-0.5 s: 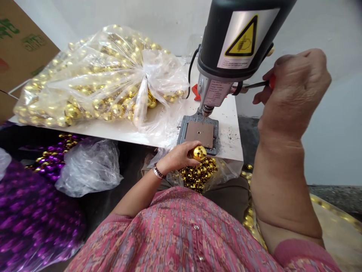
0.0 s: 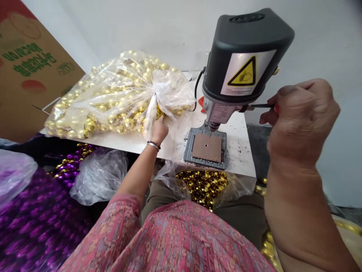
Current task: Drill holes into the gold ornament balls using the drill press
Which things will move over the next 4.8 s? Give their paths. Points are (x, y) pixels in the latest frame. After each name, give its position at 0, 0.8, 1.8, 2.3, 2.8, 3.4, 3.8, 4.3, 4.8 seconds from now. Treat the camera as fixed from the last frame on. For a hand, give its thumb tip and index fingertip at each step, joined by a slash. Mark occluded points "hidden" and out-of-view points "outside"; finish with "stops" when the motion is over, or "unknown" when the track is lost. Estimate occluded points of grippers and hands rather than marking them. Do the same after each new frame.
gold ornament ball: hidden hidden (199, 138) (204, 140) (208, 141) (209, 141) (209, 142) (208, 142) (198, 194)
drill press lever with red knob: (264, 107) (263, 108) (269, 87) hidden hidden (262, 118) (256, 120) (265, 107) (267, 102)
left hand: (164, 125)/(168, 120) (167, 133)/(169, 124) (204, 142)/(198, 135) (207, 147)/(204, 135) (209, 149)/(208, 135) (209, 149)/(209, 134) (209, 149)/(209, 134) (210, 150)/(208, 137) (187, 150)/(187, 141)
right hand: (281, 88)/(277, 101) (280, 96)/(273, 106) (300, 35)/(296, 61) unknown

